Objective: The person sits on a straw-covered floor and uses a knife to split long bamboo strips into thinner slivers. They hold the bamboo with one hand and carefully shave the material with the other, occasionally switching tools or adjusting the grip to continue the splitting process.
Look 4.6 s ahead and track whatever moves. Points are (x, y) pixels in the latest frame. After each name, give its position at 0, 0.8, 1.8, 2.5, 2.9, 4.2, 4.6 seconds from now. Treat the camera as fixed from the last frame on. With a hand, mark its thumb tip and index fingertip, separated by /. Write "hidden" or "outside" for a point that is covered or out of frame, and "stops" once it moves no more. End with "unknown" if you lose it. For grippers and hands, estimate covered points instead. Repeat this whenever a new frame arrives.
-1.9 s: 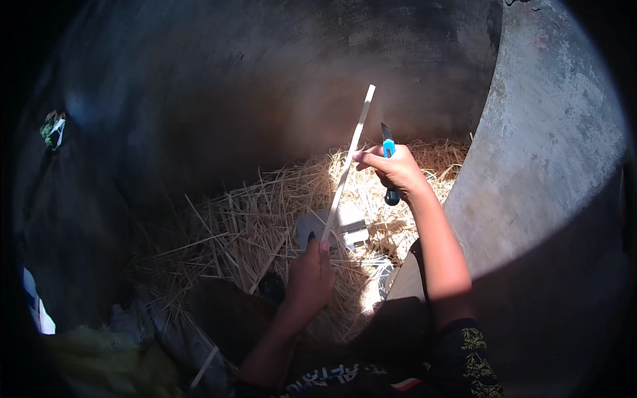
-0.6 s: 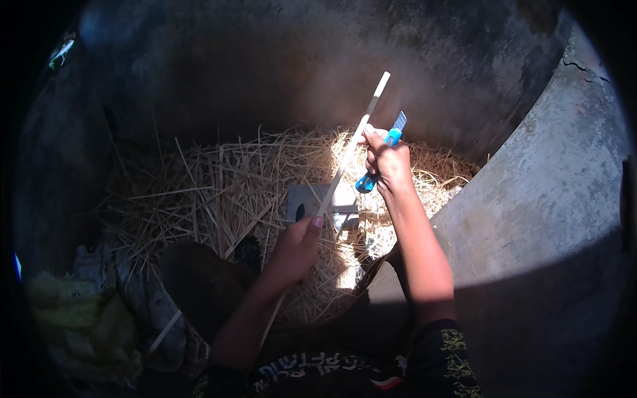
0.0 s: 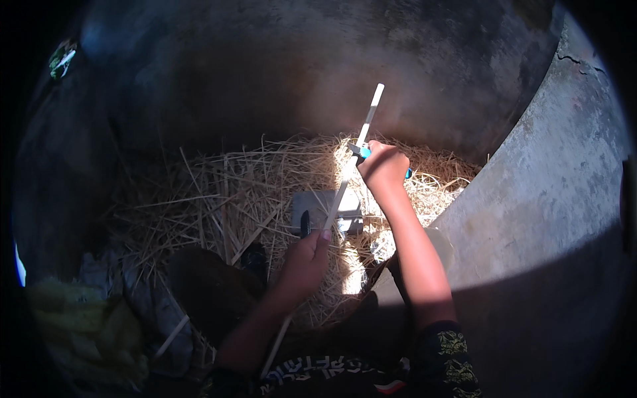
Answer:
long bamboo strip: (330, 219) (250, 195) (214, 123) (177, 182) (215, 147) (220, 140) (229, 147)
blue utility knife: (380, 161) (328, 235) (347, 280) stops
large black-handled knife: (305, 227) (305, 227) (305, 248) (326, 255) (330, 201) (306, 227) (341, 204)
left hand: (327, 231)/(326, 250) (265, 192)/(261, 197) (261, 175)/(262, 175) (268, 212)/(268, 214) (270, 196)/(269, 198) (270, 189)/(270, 188) (270, 187)/(272, 187)
right hand: (365, 156)/(370, 155) (326, 238)/(333, 235) (301, 265)/(311, 264) (329, 260)/(338, 266) (323, 234)/(328, 240) (311, 245)/(316, 249) (322, 231)/(322, 235)

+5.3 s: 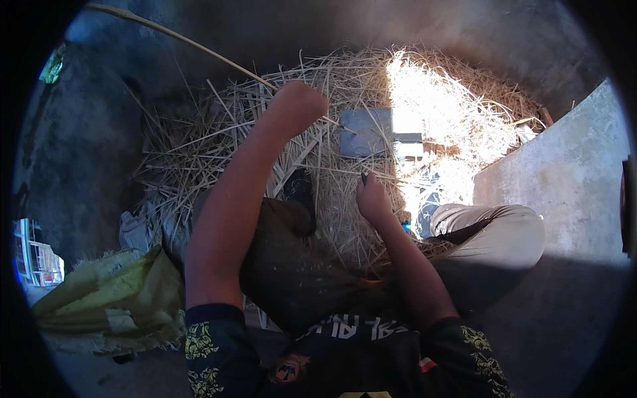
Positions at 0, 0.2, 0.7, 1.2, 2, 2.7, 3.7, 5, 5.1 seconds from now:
long bamboo strip: (229, 63) (219, 58) (213, 59) (213, 61) (213, 56) (206, 61) (206, 71) stops
large black-handled knife: (362, 171) (358, 153) (352, 154) (382, 102) (385, 122) (360, 150) (368, 128) (360, 146) (366, 146)
left hand: (307, 106)/(312, 107) (305, 106)/(309, 107) (305, 107)/(309, 108) (310, 107)/(314, 106) (321, 110)/(321, 114) stops
right hand: (362, 177)/(369, 179) (360, 172)/(369, 179) (362, 172)/(367, 175) (371, 144)/(371, 150) (364, 160)/(365, 164) (363, 170)/(367, 177) (365, 160)/(365, 168) (368, 167)/(370, 175) (369, 167)/(372, 174)

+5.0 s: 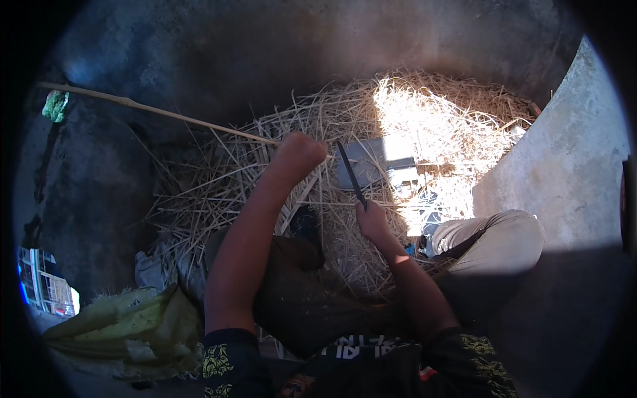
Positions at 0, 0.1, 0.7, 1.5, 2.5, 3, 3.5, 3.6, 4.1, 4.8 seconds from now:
long bamboo strip: (201, 123) (199, 126) (196, 125) (197, 129) (195, 127) (202, 129) (206, 129) (207, 129) (208, 129) (224, 121)
large black-handled knife: (353, 179) (359, 179) (359, 159) (363, 153) (356, 167) (360, 166) (351, 155) (350, 155) (354, 150) (387, 127)
right hand: (362, 198)/(366, 205) (364, 198)/(368, 204) (359, 191)/(362, 195) (365, 185)/(366, 193) (364, 193)/(365, 201) (360, 194)/(361, 203) (352, 187)/(356, 197) (352, 187)/(355, 196) (353, 185)/(358, 197) (375, 165)/(375, 179)

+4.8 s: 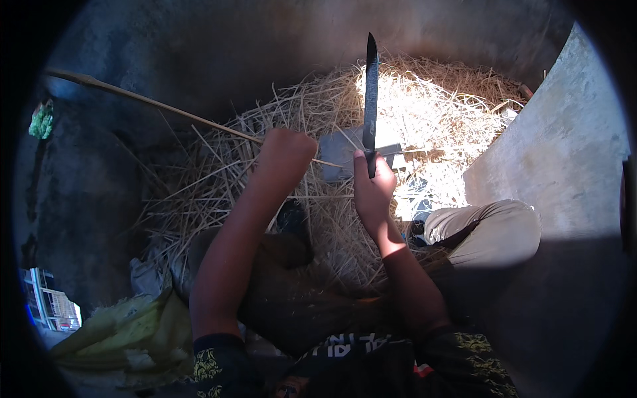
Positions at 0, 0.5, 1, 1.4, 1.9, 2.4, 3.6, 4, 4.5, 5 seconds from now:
long bamboo strip: (199, 119) (189, 116) (185, 114) (183, 116) (170, 143) (176, 142) (174, 146) (173, 143) (175, 138) (180, 138)
large black-handled knife: (370, 114) (342, 183) (352, 179) (342, 186) (338, 187) (346, 186) (328, 139) (345, 189) (335, 178) (355, 193)
left hand: (301, 152)/(300, 153) (289, 153)/(284, 147) (281, 146)/(284, 149) (286, 155)/(277, 146) (275, 164)/(267, 156) (280, 163)/(271, 156) (277, 162)/(270, 156) (281, 162)/(270, 156) stops
right hand: (359, 155)/(359, 171) (344, 201)/(351, 208) (350, 196)/(356, 208) (346, 201)/(350, 211) (346, 206)/(352, 214) (350, 200)/(354, 208) (332, 179)/(336, 183) (346, 206)/(356, 209) (340, 195)/(344, 209) (354, 198)/(357, 212)

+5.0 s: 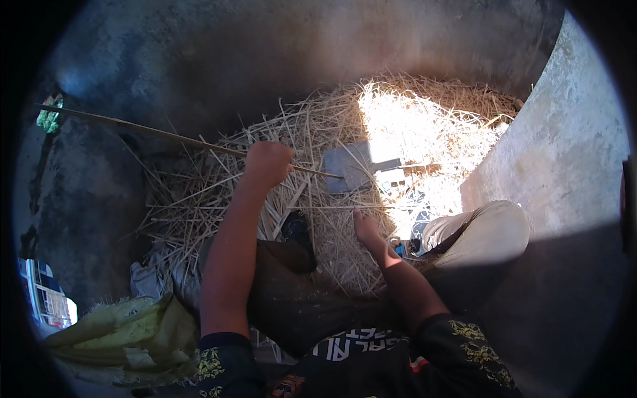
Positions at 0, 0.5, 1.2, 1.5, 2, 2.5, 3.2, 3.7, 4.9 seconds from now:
long bamboo strip: (196, 143) (195, 146) (193, 147) (196, 148) (201, 147) (215, 145) (221, 180) (267, 157) (270, 141)
blue utility knife: (400, 250) (400, 250) (400, 250) (400, 250) (400, 250) (391, 227) (371, 180) (350, 96) (376, 70)
large black-handled knife: (356, 204) (336, 204) (352, 203) (354, 217) (348, 213) (344, 223) stops
left hand: (292, 170)/(281, 162) (291, 172)/(281, 164) (290, 173)/(280, 165) (290, 173)/(278, 165) (290, 172)/(280, 164) (293, 167)/(286, 160) (291, 148)/(282, 146) (287, 110)/(291, 115) (277, 112)/(294, 117)
right hand: (356, 210)/(358, 224) (334, 204)/(339, 214) (349, 214)/(352, 229) (346, 219)/(349, 230) (342, 234)/(350, 236) (389, 227)/(394, 231) (378, 181)/(377, 183) (350, 83)/(351, 96) (365, 88)/(375, 82)

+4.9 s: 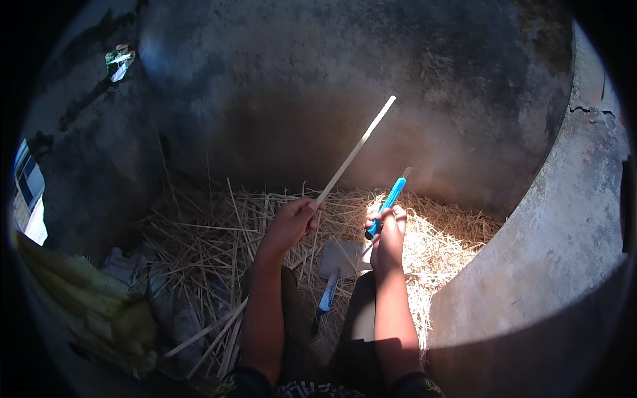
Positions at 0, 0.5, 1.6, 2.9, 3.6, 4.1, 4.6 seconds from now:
long bamboo strip: (302, 221) (333, 253) (310, 222) (329, 265) (342, 273) (344, 276) (335, 266)
blue utility knife: (388, 204) (404, 190) (337, 226) (406, 206) (431, 214) (436, 209) (411, 216)
left hand: (315, 203)/(323, 210) (317, 249)/(310, 258) (301, 235)/(307, 249) (319, 278)/(316, 290) (328, 282)/(325, 297) (331, 282)/(325, 299) (323, 277)/(322, 290)
right hand: (377, 207)/(385, 203) (390, 177)/(382, 180) (321, 216)/(330, 219) (411, 202)/(412, 206) (428, 211)/(428, 211) (439, 205)/(438, 211) (411, 215)/(412, 219)

